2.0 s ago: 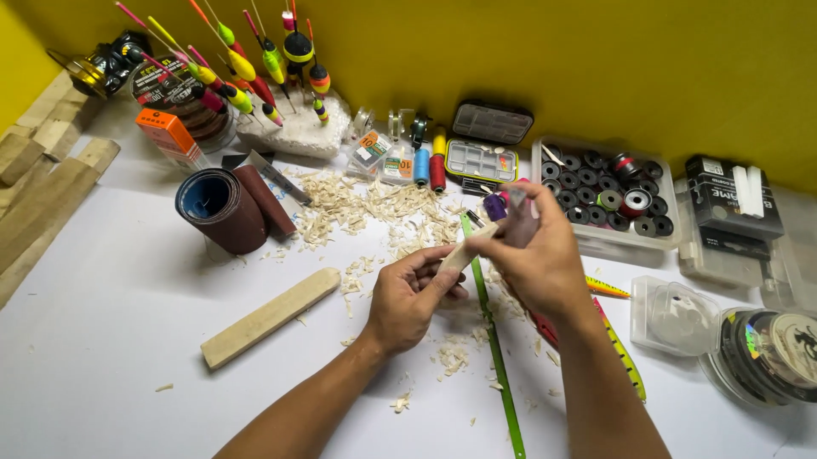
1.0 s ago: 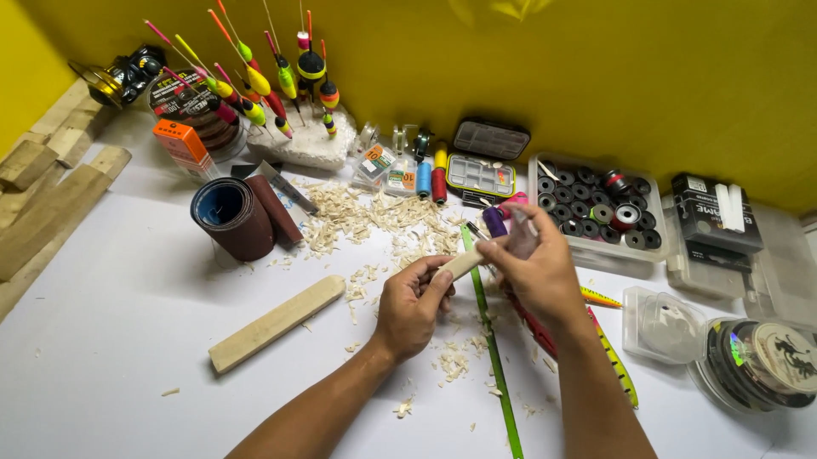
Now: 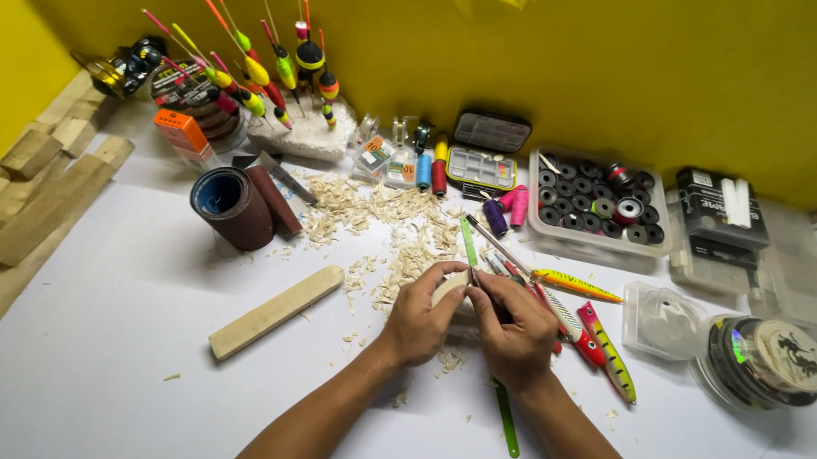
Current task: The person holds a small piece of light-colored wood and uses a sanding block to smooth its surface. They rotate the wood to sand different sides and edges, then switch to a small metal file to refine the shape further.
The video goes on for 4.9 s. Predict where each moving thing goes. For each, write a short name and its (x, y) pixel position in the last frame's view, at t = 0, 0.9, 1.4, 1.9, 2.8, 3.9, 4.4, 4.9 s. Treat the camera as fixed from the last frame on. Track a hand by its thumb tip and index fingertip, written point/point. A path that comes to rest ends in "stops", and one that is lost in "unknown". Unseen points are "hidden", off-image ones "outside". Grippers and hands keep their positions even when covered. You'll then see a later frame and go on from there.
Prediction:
small carved wooden lure blank: (448, 286) (447, 281) (447, 282) (449, 276) (443, 285) (444, 242) (468, 258) (476, 266)
folded piece of brown sandpaper: (476, 279) (471, 275) (468, 277) (463, 274) (464, 279) (490, 245) (512, 252) (516, 259)
left hand: (462, 286)/(468, 272) (458, 282)/(472, 288) (444, 284)/(457, 278) (455, 281)/(463, 269) (455, 288)/(456, 278) (471, 252)/(468, 238) (493, 260)/(471, 260) (502, 270)/(469, 269)
right hand: (472, 291)/(480, 276) (470, 292)/(477, 262) (473, 289)/(472, 263) (468, 292)/(466, 266) (469, 298)/(467, 266) (497, 266)/(490, 228) (518, 271)/(518, 233) (529, 282)/(521, 243)

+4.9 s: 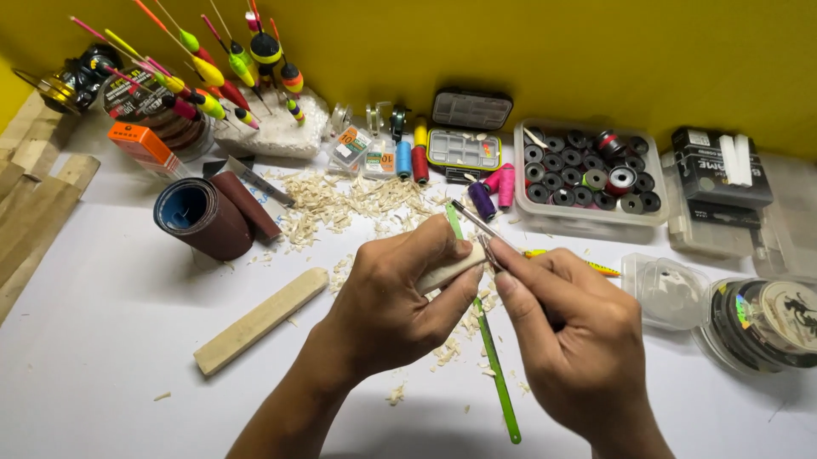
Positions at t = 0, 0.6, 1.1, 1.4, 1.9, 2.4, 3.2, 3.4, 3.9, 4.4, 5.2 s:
small carved wooden lure blank: (447, 269) (457, 282) (461, 287) (463, 288) (464, 290) (466, 292) (457, 292) (462, 289) (459, 288) (457, 290) (453, 284)
folded piece of brown sandpaper: (492, 256) (494, 260) (499, 262) (491, 267) (500, 263) (500, 264) (495, 272) (503, 266) (505, 266) (505, 269) (497, 278)
left hand: (475, 270)/(439, 273) (476, 284)/(446, 284) (469, 283)/(443, 293) (472, 283)/(452, 295) (469, 289)/(445, 290) (477, 287)/(448, 295) (484, 293)/(453, 286) (483, 290)/(453, 286) (485, 289)/(451, 285) (485, 289)/(449, 286) (479, 285)/(449, 276)
right hand: (508, 280)/(496, 238) (506, 276)/(494, 242) (513, 276)/(495, 243) (507, 284)/(489, 248) (516, 278)/(499, 245) (514, 279)/(498, 245) (511, 297)/(499, 252) (517, 288)/(506, 246) (518, 289)/(507, 246) (521, 296)/(511, 250) (512, 312)/(503, 259)

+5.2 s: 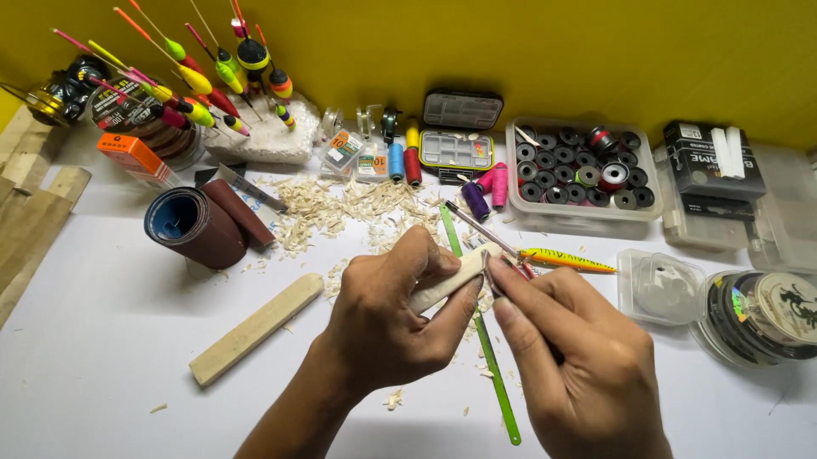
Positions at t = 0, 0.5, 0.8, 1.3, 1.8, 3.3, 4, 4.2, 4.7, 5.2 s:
small carved wooden lure blank: (446, 283) (441, 287) (441, 286) (437, 287) (437, 284) (453, 278) (415, 283) (436, 271) (431, 266) (450, 293)
folded piece of brown sandpaper: (490, 275) (494, 274) (492, 275) (488, 277) (487, 277) (513, 262) (508, 283) (549, 267) (514, 275) (538, 301)
left hand: (472, 283)/(441, 275) (474, 288)/(438, 275) (473, 281)/(443, 274) (464, 282)/(439, 279) (461, 279)/(438, 280) (454, 277)/(443, 283) (429, 269)/(424, 287) (423, 263)/(425, 279) (418, 256)/(417, 275) (442, 278)/(432, 290)
right hand: (505, 310)/(496, 257) (512, 305)/(500, 255) (508, 308)/(498, 257) (503, 313)/(495, 260) (500, 314)/(494, 261) (525, 291)/(520, 245) (498, 326)/(466, 258) (547, 314)/(515, 230) (495, 329)/(494, 243) (534, 298)/(494, 270)

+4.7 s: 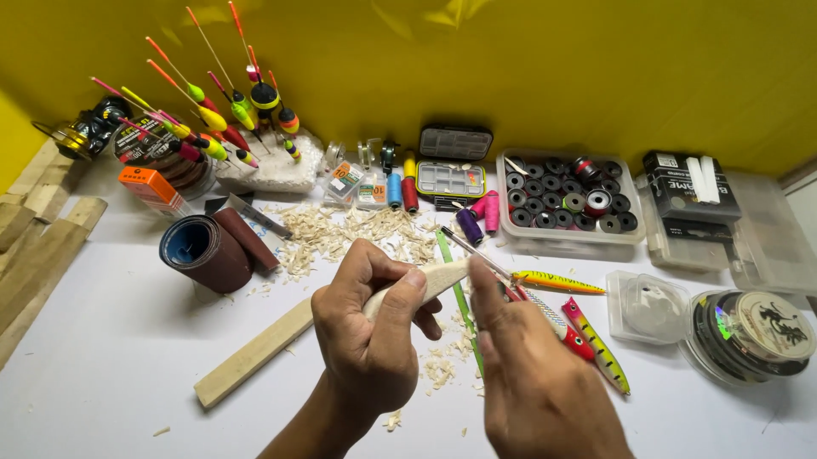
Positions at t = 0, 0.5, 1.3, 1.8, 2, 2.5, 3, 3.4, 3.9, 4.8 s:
small carved wooden lure blank: (424, 283) (441, 307) (449, 328) (446, 328) (446, 323) (445, 310) (446, 307) (444, 307) (447, 281) (469, 294)
folded piece of brown sandpaper: (500, 292) (522, 315) (505, 294) (500, 290) (505, 289) (535, 311) (538, 314) (543, 308) (533, 307) (525, 287)
left hand: (412, 274)/(411, 292) (434, 293)/(426, 305) (451, 321)/(443, 320) (456, 328)/(444, 322) (467, 335)/(441, 310) (482, 340)/(465, 282) (476, 336)/(443, 299) (467, 327)/(441, 306) (468, 319)/(433, 227) (482, 318)/(486, 273)
right hand: (486, 344)/(481, 263) (519, 312)/(482, 288) (518, 333)/(480, 331) (518, 335)/(480, 339) (514, 331)/(484, 323) (519, 328)/(497, 298) (514, 330)/(499, 300) (520, 323)/(506, 295) (495, 335)/(496, 308) (526, 309)/(543, 264)

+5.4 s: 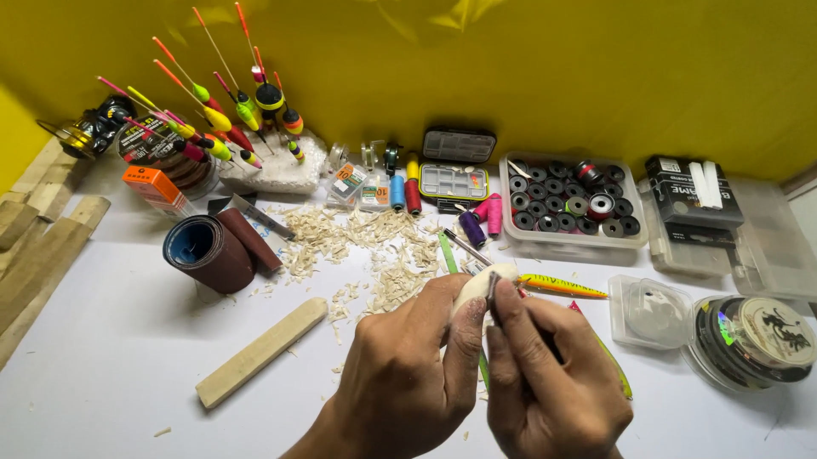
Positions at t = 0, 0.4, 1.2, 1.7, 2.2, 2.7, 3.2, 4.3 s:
folded piece of brown sandpaper: (493, 296) (513, 281) (504, 283) (498, 292) (496, 295) (509, 286) (498, 292) (499, 289)
left hand: (473, 308)/(478, 284) (472, 309)/(483, 288) (476, 305)/(482, 289) (474, 308)/(480, 294) (477, 308)/(483, 291) (479, 313)/(486, 295) (478, 310)/(482, 302) (478, 311)/(483, 309)
right hand: (512, 317)/(514, 275) (523, 304)/(529, 262) (513, 310)/(517, 268) (512, 310)/(514, 269) (506, 321)/(511, 274) (519, 310)/(518, 268) (508, 318)/(510, 272) (517, 315)/(511, 272)

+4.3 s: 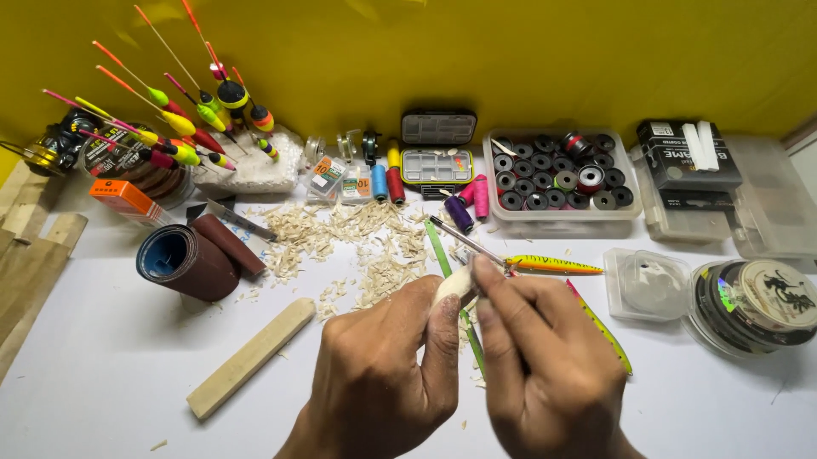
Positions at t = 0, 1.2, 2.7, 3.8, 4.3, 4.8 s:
folded piece of brown sandpaper: (472, 279) (463, 288) (461, 296) (459, 287) (455, 295) (462, 290)
right hand: (492, 305)/(484, 260) (484, 316)/(475, 271) (474, 326)/(470, 278) (479, 317)/(470, 271) (469, 325)/(466, 283) (476, 321)/(473, 270)

